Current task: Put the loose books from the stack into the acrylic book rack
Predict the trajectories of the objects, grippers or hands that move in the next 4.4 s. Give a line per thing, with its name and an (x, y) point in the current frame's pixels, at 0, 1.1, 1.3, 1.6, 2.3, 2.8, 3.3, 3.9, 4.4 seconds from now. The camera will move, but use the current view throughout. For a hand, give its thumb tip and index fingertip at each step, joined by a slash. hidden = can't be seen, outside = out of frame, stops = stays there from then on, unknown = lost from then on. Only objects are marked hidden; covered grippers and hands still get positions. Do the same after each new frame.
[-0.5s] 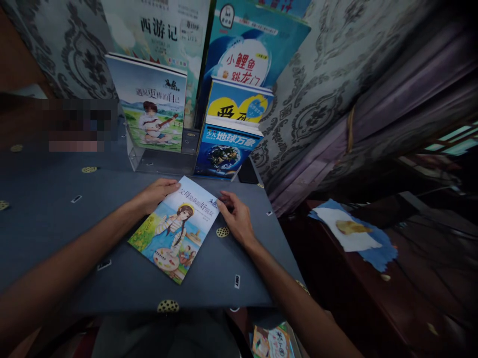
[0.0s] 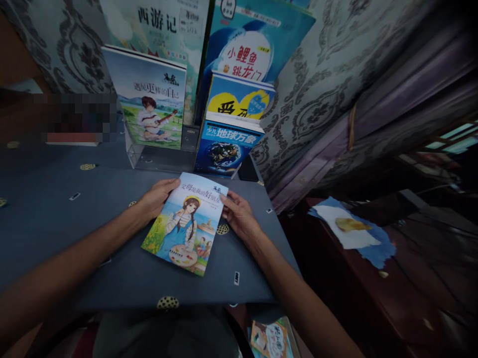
light blue book with girl in straw hat: (187, 222) (200, 210) stops
right hand: (219, 196)/(218, 192) (218, 197)/(218, 197) (220, 203)/(219, 199) (232, 232)/(226, 220) (231, 251)/(221, 243) unknown

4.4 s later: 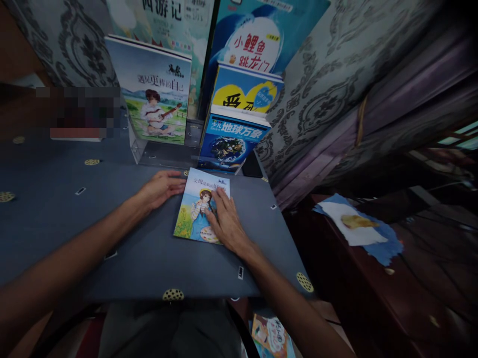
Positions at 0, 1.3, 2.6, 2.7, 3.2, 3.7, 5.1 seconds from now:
light blue book with girl in straw hat: (203, 205) (199, 205) (204, 205) (204, 205) (204, 205) (204, 205) (194, 187)
left hand: (187, 184)/(187, 177) (179, 164)/(191, 174) (200, 199)/(205, 187) (200, 198)/(205, 187) (200, 198)/(205, 189) (198, 205)/(205, 191) (167, 149)/(176, 176)
right hand: (204, 210)/(207, 191) (218, 199)/(212, 195) (217, 201)/(216, 190) (217, 201)/(216, 190) (215, 203)/(216, 190) (215, 203)/(216, 190) (209, 184)/(210, 183)

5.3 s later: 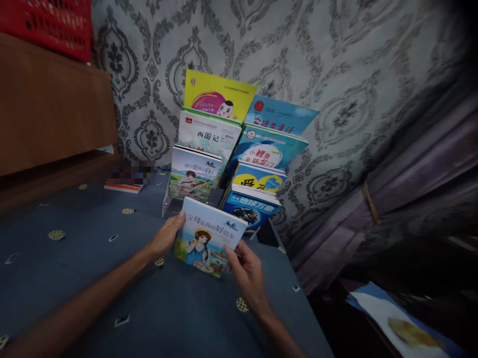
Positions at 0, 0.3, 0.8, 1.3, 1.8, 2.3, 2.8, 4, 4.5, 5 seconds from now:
light blue book with girl in straw hat: (209, 239) (209, 239) (192, 216) (187, 197) (195, 175) (192, 176) (197, 176) (197, 171) (196, 173) (195, 177)
left hand: (185, 211)/(196, 226) (186, 240)/(187, 243) (175, 217)/(175, 208) (169, 199)/(162, 199) (177, 171)/(169, 172) (175, 171)/(169, 173) (172, 172)/(172, 172) (175, 170)/(176, 168) (174, 172)/(177, 165) (178, 165)/(180, 143)
right hand: (220, 248)/(221, 239) (220, 252)/(219, 243) (206, 228)/(204, 226) (203, 208)/(200, 206) (214, 180)/(211, 177) (213, 181)/(210, 172) (210, 184)/(209, 176) (210, 183)/(215, 164) (208, 188)/(210, 172) (206, 190)/(208, 179)

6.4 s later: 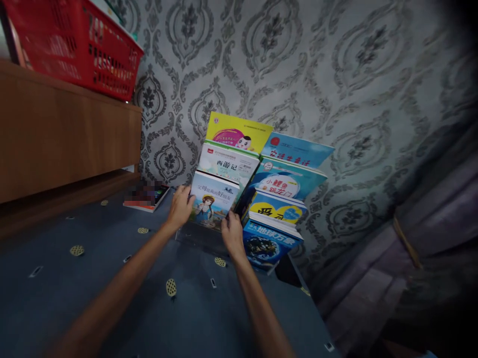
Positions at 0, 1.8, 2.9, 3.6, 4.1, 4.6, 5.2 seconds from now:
left hand: (192, 196)/(196, 191) (185, 198)/(193, 197) (186, 198)/(195, 191) (162, 204)/(167, 199) (149, 206)/(145, 198) (150, 209)/(148, 200) (157, 204)/(151, 204)
right hand: (223, 219)/(220, 210) (220, 219)/(219, 213) (219, 219)/(220, 212) (211, 234)/(223, 215) (181, 283)/(176, 266) (180, 284)/(174, 271) (179, 285)/(173, 274)

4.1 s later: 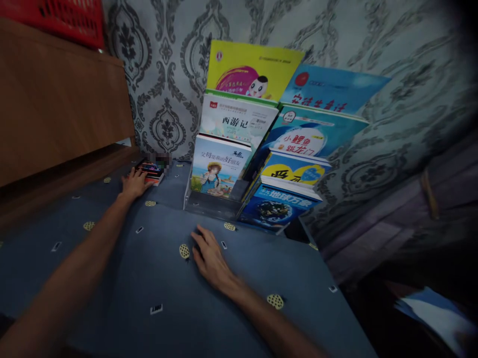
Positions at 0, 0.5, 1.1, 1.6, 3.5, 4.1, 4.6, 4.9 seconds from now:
black and red glossy book: (149, 170) (147, 172) (148, 172) (147, 178) (149, 221) (177, 261) (247, 296) (266, 303)
left hand: (154, 180)/(149, 173) (155, 183)/(151, 175) (161, 178)/(155, 178) (151, 189)/(154, 177) (156, 210)/(145, 201) (169, 248)/(161, 236) (219, 274)/(219, 263) (234, 280)/(230, 269)
right hand: (195, 248)/(188, 234) (194, 249)/(187, 239) (193, 250)/(186, 241) (193, 249)/(186, 241) (198, 243)/(192, 233) (239, 249)/(231, 241) (276, 259)/(267, 251) (262, 275)/(249, 263)

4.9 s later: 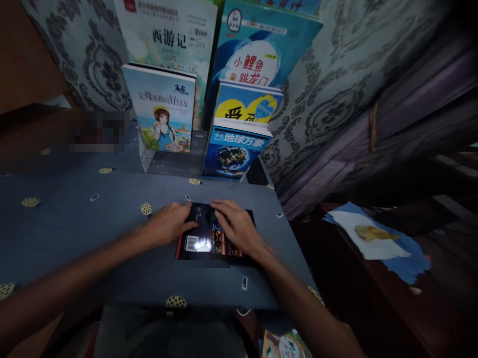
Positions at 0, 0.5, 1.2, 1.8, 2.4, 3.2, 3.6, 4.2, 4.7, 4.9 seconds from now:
black and red glossy book: (217, 232) (217, 233) (215, 233) (219, 234) (218, 234) (218, 229) (209, 262) (227, 232) (214, 216) (214, 216)
left hand: (195, 222)/(192, 215) (202, 219)/(201, 209) (191, 207)/(193, 208) (184, 200)/(192, 195) (189, 208)/(190, 207) (203, 231)/(199, 209) (189, 264)/(196, 229) (175, 219)/(183, 226) (186, 219)/(172, 221) (188, 208)/(183, 207)
right hand: (216, 212)/(206, 206) (216, 230)/(212, 210) (239, 229)/(234, 211) (174, 239)/(171, 221) (217, 286)/(204, 261) (243, 238)/(237, 219) (237, 313)/(237, 273) (261, 238)/(258, 228) (238, 207)/(248, 190) (239, 206)/(242, 193)

